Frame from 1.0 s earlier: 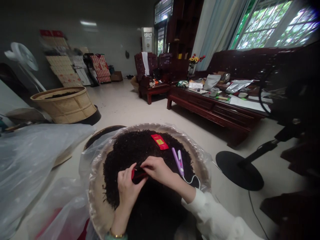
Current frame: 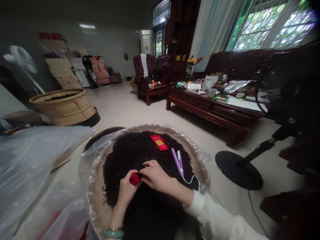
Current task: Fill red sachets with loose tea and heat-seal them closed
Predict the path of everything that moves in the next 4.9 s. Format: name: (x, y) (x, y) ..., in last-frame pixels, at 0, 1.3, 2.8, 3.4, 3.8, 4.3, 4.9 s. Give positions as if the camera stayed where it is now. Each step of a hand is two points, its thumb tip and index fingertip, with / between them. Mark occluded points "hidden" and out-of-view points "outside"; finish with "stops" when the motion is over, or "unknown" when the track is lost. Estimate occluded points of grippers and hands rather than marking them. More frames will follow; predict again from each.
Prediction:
red sachet with gold label: (134, 178) (149, 191) (144, 190) (145, 192) stops
purple handheld heat sealer: (178, 163) (178, 163) (152, 169) (146, 173) stops
left hand: (141, 178)/(138, 173) (146, 174)/(144, 173) (151, 179)/(149, 175) (141, 172)/(142, 168) (141, 173)/(142, 170) (140, 173)/(142, 171) (150, 181)/(147, 177)
right hand: (141, 179)/(140, 177) (137, 169)/(147, 171) (154, 177)/(150, 166) (149, 178)/(144, 173) (148, 179)/(144, 174) (147, 179)/(143, 175) (148, 177)/(144, 173)

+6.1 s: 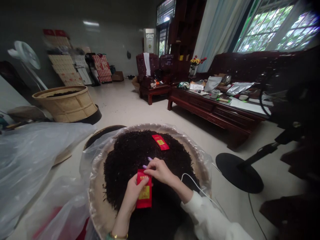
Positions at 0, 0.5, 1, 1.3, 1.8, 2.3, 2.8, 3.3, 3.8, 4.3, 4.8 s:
red sachet with gold label: (161, 142) (161, 142) (161, 142) (158, 140) (158, 141) (145, 156) (143, 188) (144, 194) (143, 187) (143, 175) (133, 175)
left hand: (149, 176)/(147, 174) (139, 171)/(143, 174) (134, 172)/(144, 169) (137, 172)/(144, 170) (140, 173)/(143, 170) (141, 168)/(141, 162) (145, 177)/(149, 175) (145, 180)/(149, 175) (142, 181)/(143, 185) (141, 182)/(142, 167) (134, 177)/(132, 165)
right hand: (144, 173)/(145, 173) (146, 174)/(150, 176) (135, 167)/(129, 160) (159, 142)/(158, 141) (159, 148)/(162, 143) (155, 164)/(149, 155) (142, 173)/(134, 165) (146, 178)/(145, 180) (143, 195)/(143, 196) (141, 171)/(133, 181) (146, 160)/(134, 175)

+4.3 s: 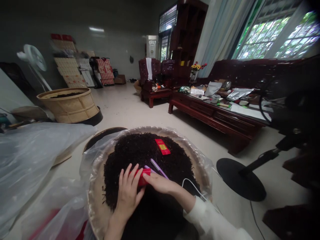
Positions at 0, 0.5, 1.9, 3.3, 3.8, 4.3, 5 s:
red sachet with gold label: (144, 177) (134, 177) (124, 177) (130, 174) (134, 173) stops
handful of dark tea leaves: hidden hidden hidden (152, 159) (148, 159) (143, 160) hidden
left hand: (141, 185)/(143, 169) (134, 180)/(133, 167) (127, 177)/(120, 168) (133, 175)/(127, 165) (136, 175)/(130, 164) (138, 175)/(133, 163) (139, 175)/(132, 164)
right hand: (142, 173)/(134, 183) (147, 162)/(134, 177) (134, 176)/(136, 162) (155, 148)/(149, 149) unknown

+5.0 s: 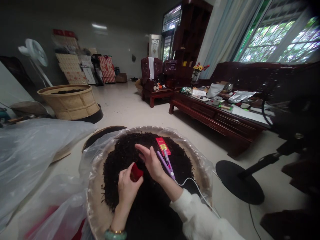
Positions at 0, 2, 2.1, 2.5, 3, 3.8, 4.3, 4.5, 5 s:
red sachet with gold label: (136, 173) (142, 182) (145, 187) (142, 185) (142, 184) (144, 195) (142, 190) (144, 189) (145, 188)
left hand: (139, 174)/(133, 163) (149, 184)/(146, 175) (150, 185)/(148, 175) (148, 185)/(145, 177) (149, 186)/(146, 176) (146, 178)/(147, 177) (142, 175)/(141, 175) (144, 176)/(142, 174) (151, 180)/(148, 175)
right hand: (151, 146)/(135, 146) (142, 177)/(149, 181) unknown

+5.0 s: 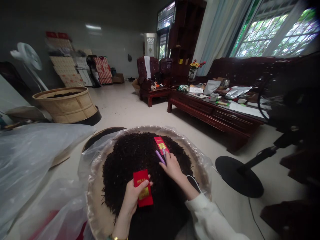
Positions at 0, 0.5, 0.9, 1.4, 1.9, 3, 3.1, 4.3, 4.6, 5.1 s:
purple handheld heat sealer: (163, 158) (154, 168) (146, 177) (147, 177) (145, 179) (145, 179) (145, 179) (151, 167) (169, 193) (169, 193)
red sachet with gold label: (143, 188) (143, 190) (144, 194) (144, 196) (142, 198) (143, 199) (143, 199) (141, 194) (143, 195) (141, 177)
left hand: (149, 180)/(147, 175) (149, 181)/(148, 177) (151, 183)/(149, 181) (142, 173)/(143, 172) (142, 174)/(143, 173) (142, 175)/(143, 173) (142, 175)/(143, 173) (148, 180)/(145, 177) (143, 175)/(144, 177) (121, 172)/(131, 167)
right hand: (161, 163)/(164, 152) (158, 173)/(152, 164) (152, 179)/(146, 175) (151, 180)/(146, 177) (144, 178)/(144, 177) (145, 179)/(144, 178) (145, 179)/(144, 178) (153, 167)/(152, 162) (144, 177)/(146, 180) (145, 165)/(149, 167)

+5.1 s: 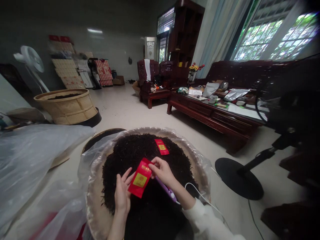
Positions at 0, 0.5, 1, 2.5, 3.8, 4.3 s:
red sachet with gold label: (162, 147) (158, 143) (160, 149) (140, 176) (142, 193) (140, 183)
left hand: (121, 173)/(131, 168) (125, 175)/(131, 170) (133, 175)/(135, 172) (138, 174)/(140, 176) (141, 186)/(143, 189) (136, 187)/(140, 175)
right hand: (145, 165)/(149, 168) (158, 147)/(158, 144) (163, 156)/(164, 150) (145, 174)/(143, 159) (139, 205)/(142, 208) (137, 181)/(135, 190)

